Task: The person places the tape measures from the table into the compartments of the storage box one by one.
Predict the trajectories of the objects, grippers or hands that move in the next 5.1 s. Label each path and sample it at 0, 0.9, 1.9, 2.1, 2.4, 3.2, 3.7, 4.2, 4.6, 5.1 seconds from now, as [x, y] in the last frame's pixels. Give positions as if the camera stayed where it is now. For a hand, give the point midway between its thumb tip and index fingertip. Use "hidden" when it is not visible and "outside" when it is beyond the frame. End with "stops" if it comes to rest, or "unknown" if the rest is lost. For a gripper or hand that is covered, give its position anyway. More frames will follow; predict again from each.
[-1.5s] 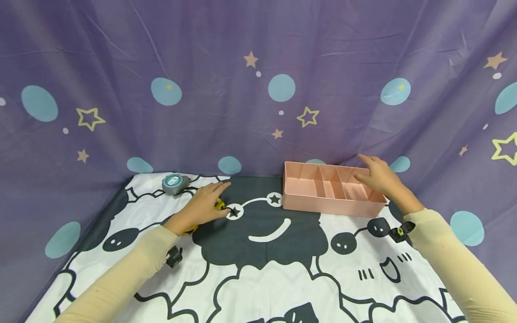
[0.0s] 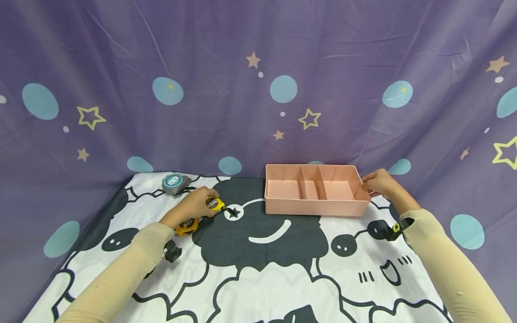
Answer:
pink storage box: [316, 190] [292, 196] stops
yellow tape measure with black strap: [214, 205] [215, 205] [215, 205] [215, 206] [216, 206] [216, 208] [216, 203] [220, 189] [230, 181] [245, 167]
left hand: [211, 205] [211, 204] [211, 205] [211, 206] [212, 207] [212, 210] [212, 205] [214, 193] [222, 185] [237, 173]
right hand: [356, 186] [332, 194] stops

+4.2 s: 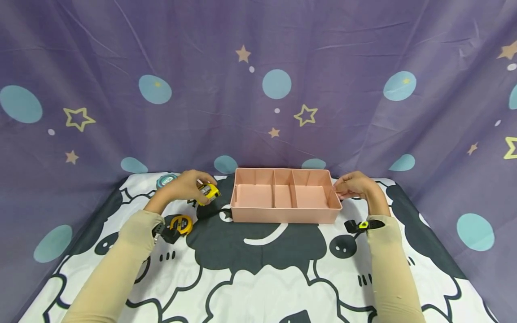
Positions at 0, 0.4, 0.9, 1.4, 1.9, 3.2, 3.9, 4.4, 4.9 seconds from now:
yellow tape measure with black strap: [208, 192] [216, 184] [229, 170] [256, 169] [284, 160] [320, 138] [323, 145] [323, 155] [323, 166]
left hand: [207, 194] [214, 186] [228, 174] [256, 171] [283, 163] [320, 138] [323, 146] [322, 157] [321, 167]

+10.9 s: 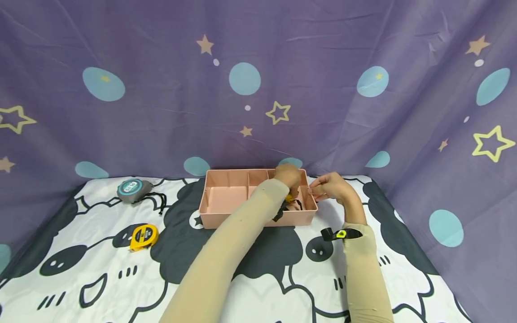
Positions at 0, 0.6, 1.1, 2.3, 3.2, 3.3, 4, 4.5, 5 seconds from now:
left hand: [287, 193] [296, 191] [295, 181] [185, 176] [157, 208] [156, 211] [142, 235] [143, 239] [144, 240]

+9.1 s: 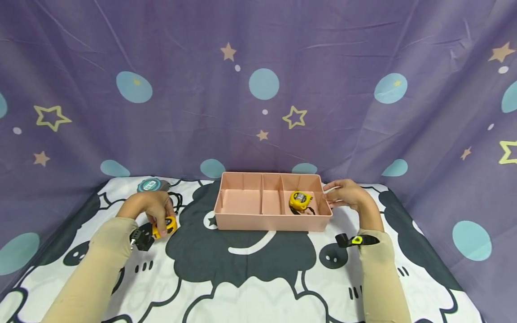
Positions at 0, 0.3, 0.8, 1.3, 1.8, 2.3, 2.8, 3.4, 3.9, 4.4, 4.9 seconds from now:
orange-yellow tape measure: [165, 226] [165, 227] [165, 226] [166, 226] [166, 226] [167, 218] [177, 202] [199, 179] [223, 167] [238, 161] [250, 155]
left hand: [163, 229] [162, 228] [163, 230] [163, 229] [163, 228] [164, 220] [174, 205] [197, 181] [219, 169] [234, 161] [245, 153]

